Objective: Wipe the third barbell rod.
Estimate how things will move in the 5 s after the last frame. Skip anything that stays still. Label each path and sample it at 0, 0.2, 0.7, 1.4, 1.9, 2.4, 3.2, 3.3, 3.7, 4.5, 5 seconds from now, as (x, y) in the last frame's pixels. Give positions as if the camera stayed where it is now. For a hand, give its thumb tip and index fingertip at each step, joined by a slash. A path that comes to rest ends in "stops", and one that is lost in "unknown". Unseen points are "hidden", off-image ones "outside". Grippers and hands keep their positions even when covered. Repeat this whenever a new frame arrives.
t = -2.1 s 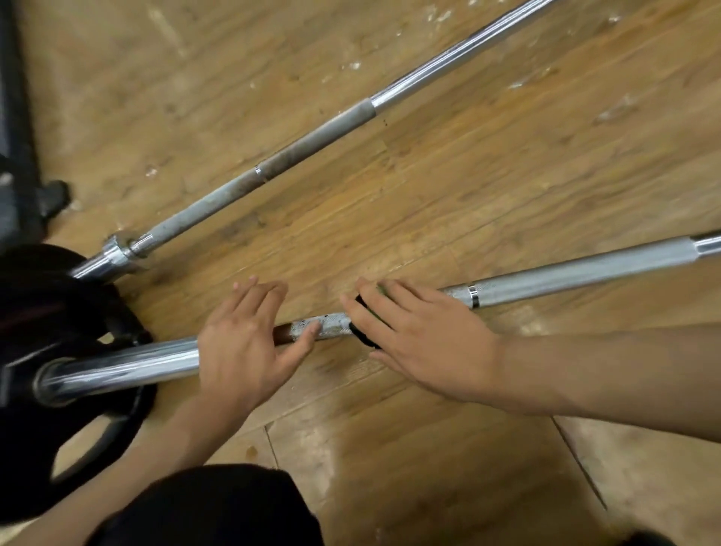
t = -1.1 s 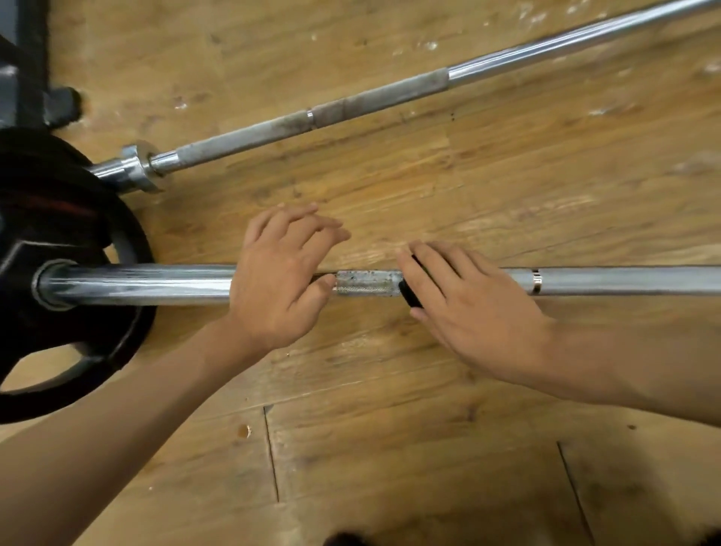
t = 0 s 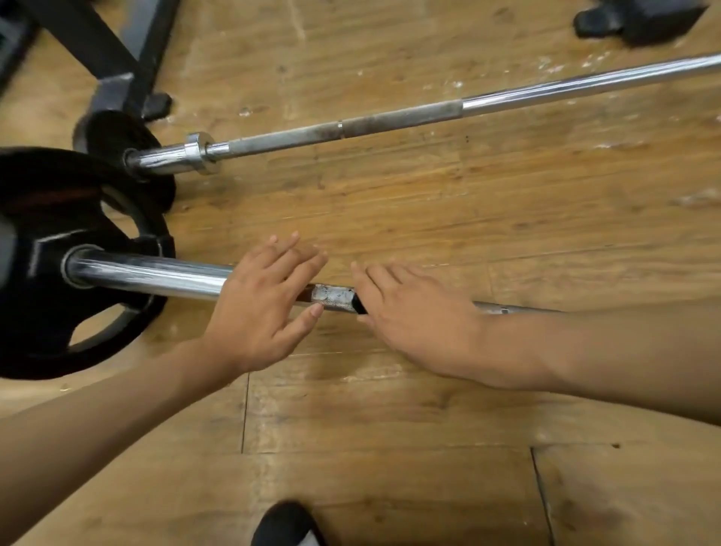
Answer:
steel barbell with large black plate: (336, 298) (362, 326) (314, 379) (403, 414) (471, 356) (407, 287) (436, 261) (433, 261) (405, 259) (433, 338) (396, 412)
green and black scrubbing brush: (366, 302) (442, 348) (367, 376) (459, 421) (651, 380) (446, 296) (526, 274) (530, 273) (431, 264) (555, 364) (449, 439)
left hand: (327, 295)/(320, 256) (324, 332)/(319, 277) (308, 410)/(310, 339) (376, 412)/(384, 339) (392, 365)/(408, 291) (403, 294)/(417, 233) (383, 233)/(389, 195) (383, 233)/(390, 196) (382, 236)/(386, 200) (392, 357)/(383, 281) (372, 459)/(368, 360)
right hand: (364, 308)/(366, 260) (451, 344)/(422, 297) (368, 407)/(334, 351) (453, 432)/(437, 361) (646, 388)/(633, 316) (453, 301)/(441, 247) (550, 275)/(535, 225) (562, 281)/(550, 225) (460, 260)/(442, 220) (559, 371)/(533, 311) (464, 438)/(431, 382)

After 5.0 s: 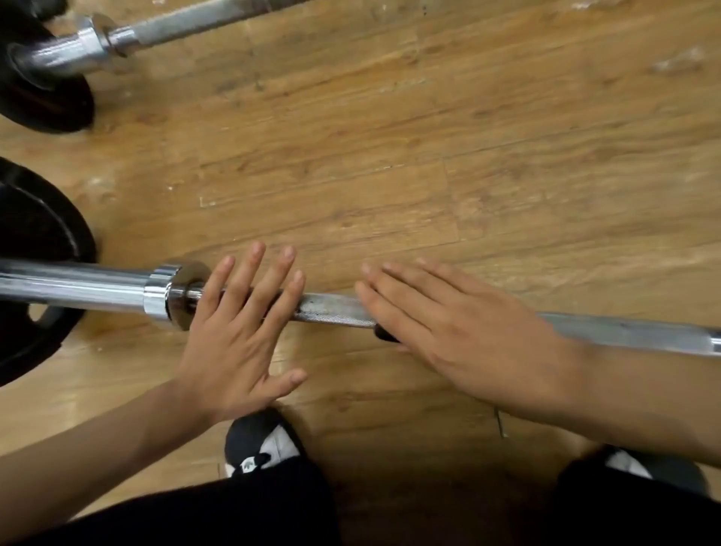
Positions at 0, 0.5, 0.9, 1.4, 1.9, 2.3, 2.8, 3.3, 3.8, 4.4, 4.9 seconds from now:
steel barbell with large black plate: (338, 308) (323, 334) (380, 315) (398, 272) (395, 220) (396, 187) (493, 147) (469, 139) (440, 144) (417, 157) (424, 177)
green and black scrubbing brush: (390, 328) (355, 343) (437, 330) (484, 286) (472, 228) (454, 197) (627, 160) (516, 138) (484, 127) (435, 153) (446, 167)
left hand: (316, 353)/(306, 260) (316, 383)/(309, 288) (324, 353)/(307, 261) (331, 304)/(306, 210) (334, 235)/(312, 154) (355, 192)/(326, 125) (431, 181)/(457, 88) (442, 144)/(449, 63) (427, 122)/(417, 65) (422, 136)/(414, 88) (419, 161)/(411, 121)
right hand: (406, 326)/(370, 275) (360, 342)/(353, 290) (436, 326)/(434, 264) (481, 305)/(476, 239) (478, 230)/(483, 192) (453, 192)/(462, 149) (631, 150)/(670, 98) (514, 127)/(523, 101) (487, 110)/(501, 90) (442, 144)/(451, 122) (450, 161)/(453, 160)

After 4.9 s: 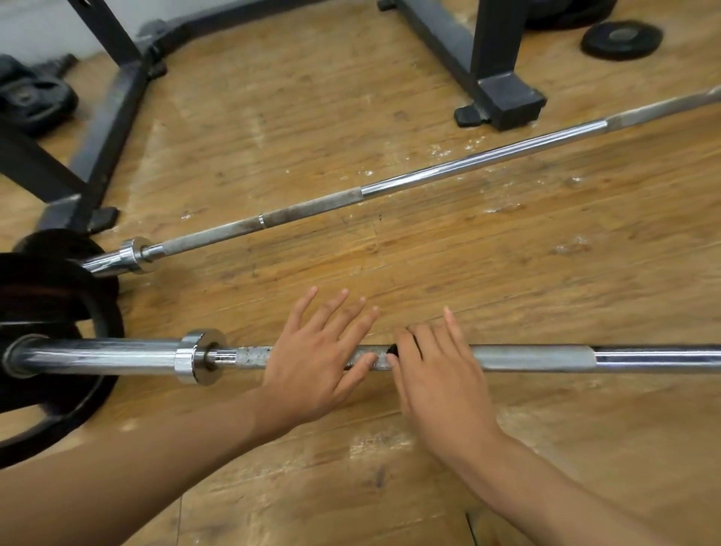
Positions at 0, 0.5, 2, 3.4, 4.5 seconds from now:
steel barbell with large black plate: (381, 358) (386, 360) (398, 354) (332, 465) (391, 536)
green and black scrubbing brush: (395, 352) (405, 357) (474, 359) (363, 471) (513, 542)
left hand: (373, 349)/(367, 311) (373, 350)/(365, 313) (356, 333)/(355, 287) (332, 467)/(323, 370) (327, 512)/(320, 425)
right hand: (396, 351)/(402, 343) (413, 356)/(416, 346) (463, 359)/(469, 336) (370, 463)/(370, 416) outside/(495, 470)

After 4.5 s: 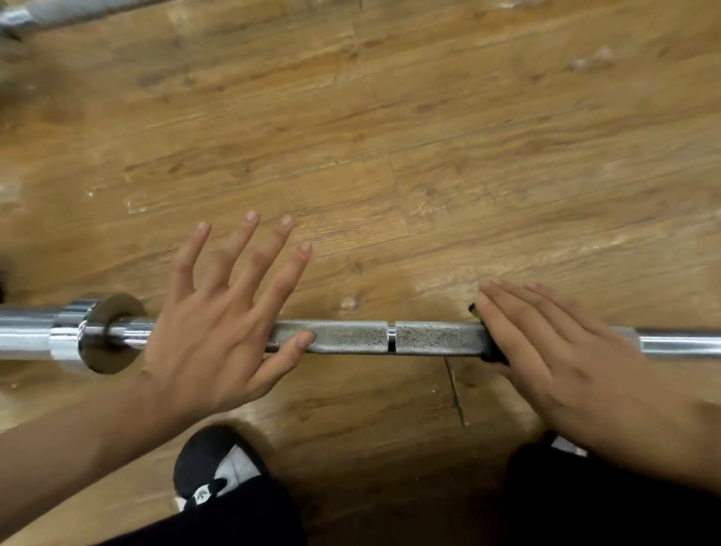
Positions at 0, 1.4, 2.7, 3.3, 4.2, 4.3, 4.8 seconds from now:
steel barbell with large black plate: (377, 337) (353, 174) (437, 149) (423, 182) (405, 286) (407, 299) (417, 357)
green and black scrubbing brush: (493, 337) (428, 152) (544, 150) (535, 173) (475, 288) (495, 299) (511, 354)
left hand: (310, 318)/(297, 239) (333, 154)/(327, 113) (365, 210)/(399, 106) (360, 252)/(374, 129) (368, 350)/(376, 249) (366, 370)/(373, 264) (356, 435)/(377, 322)
right hand: (506, 341)/(488, 277) (431, 167)/(406, 119) (519, 162)/(537, 102) (513, 189)/(510, 124) (497, 321)/(455, 257) (515, 320)/(471, 272) (534, 365)/(488, 317)

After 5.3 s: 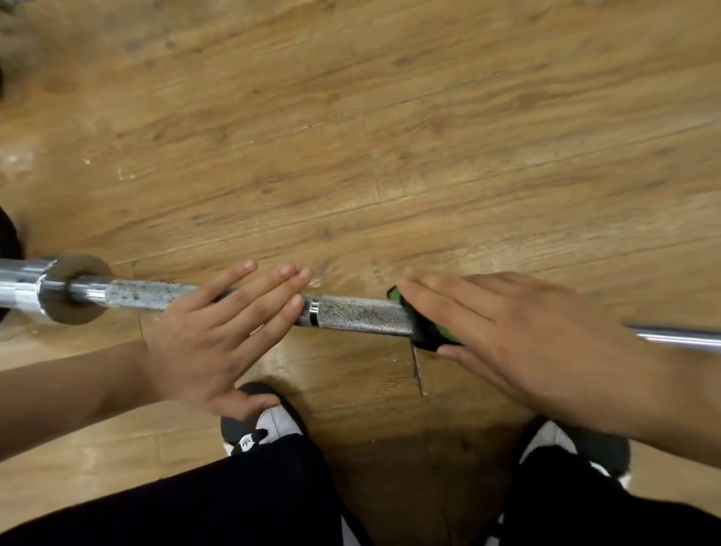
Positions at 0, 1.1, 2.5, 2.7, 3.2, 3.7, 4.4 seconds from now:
steel barbell with large black plate: (355, 314) (355, 192) (311, 84) (343, 82) (481, 81) (391, 93) (309, 87)
green and black scrubbing brush: (429, 321) (402, 191) (370, 79) (405, 70) (359, 67) (467, 86) (369, 81)
left hand: (291, 380)/(304, 275) (314, 254)/(313, 139) (332, 139)/(317, 16) (329, 136)/(311, 12) (328, 143)/(315, 28) (332, 153)/(318, 34) (335, 138)/(316, 26)
right hand: (437, 342)/(404, 279) (406, 204)/(388, 154) (388, 116)/(333, 69) (444, 98)/(379, 65) (375, 111)/(325, 48) (455, 112)/(453, 30) (401, 113)/(330, 76)

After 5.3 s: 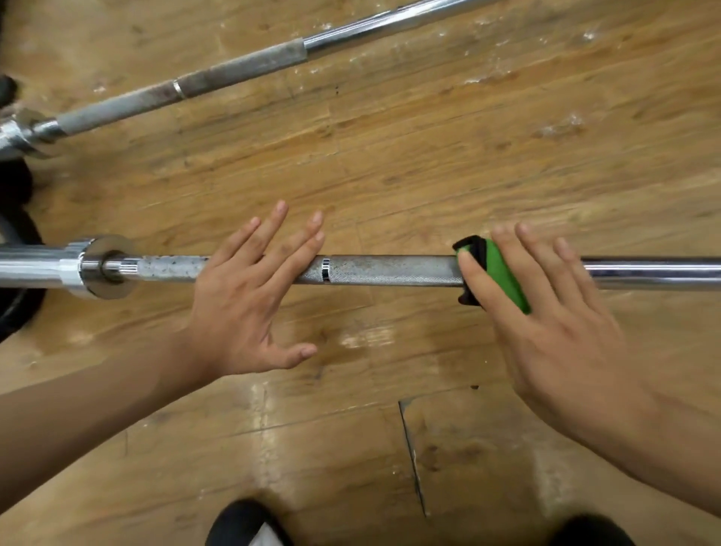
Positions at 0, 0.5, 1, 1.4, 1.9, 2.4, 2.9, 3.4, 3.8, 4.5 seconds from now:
steel barbell with large black plate: (366, 269) (354, 345) (327, 435) (334, 487) (356, 489) (403, 417) (409, 332) (528, 279) (519, 238) (489, 226)
green and black scrubbing brush: (497, 274) (448, 349) (368, 431) (388, 474) (441, 484) (571, 425) (481, 330) (618, 279) (600, 237) (553, 219)
left hand: (331, 329)/(320, 231) (329, 414)/(312, 302) (309, 512)/(297, 391) (308, 537)/(303, 417) outside/(308, 422) (316, 460)/(319, 344) (365, 365)/(348, 276) (477, 314)/(486, 216) (493, 280)/(490, 181) (491, 269)/(485, 172)
right hand: (519, 319)/(474, 243) (461, 372)/(423, 317) (369, 449)/(360, 383) (377, 504)/(367, 436) (444, 501)/(401, 437) (595, 439)/(536, 379) (462, 351)/(450, 293) (607, 289)/(607, 241) (571, 259)/(591, 204) (546, 228)/(530, 182)

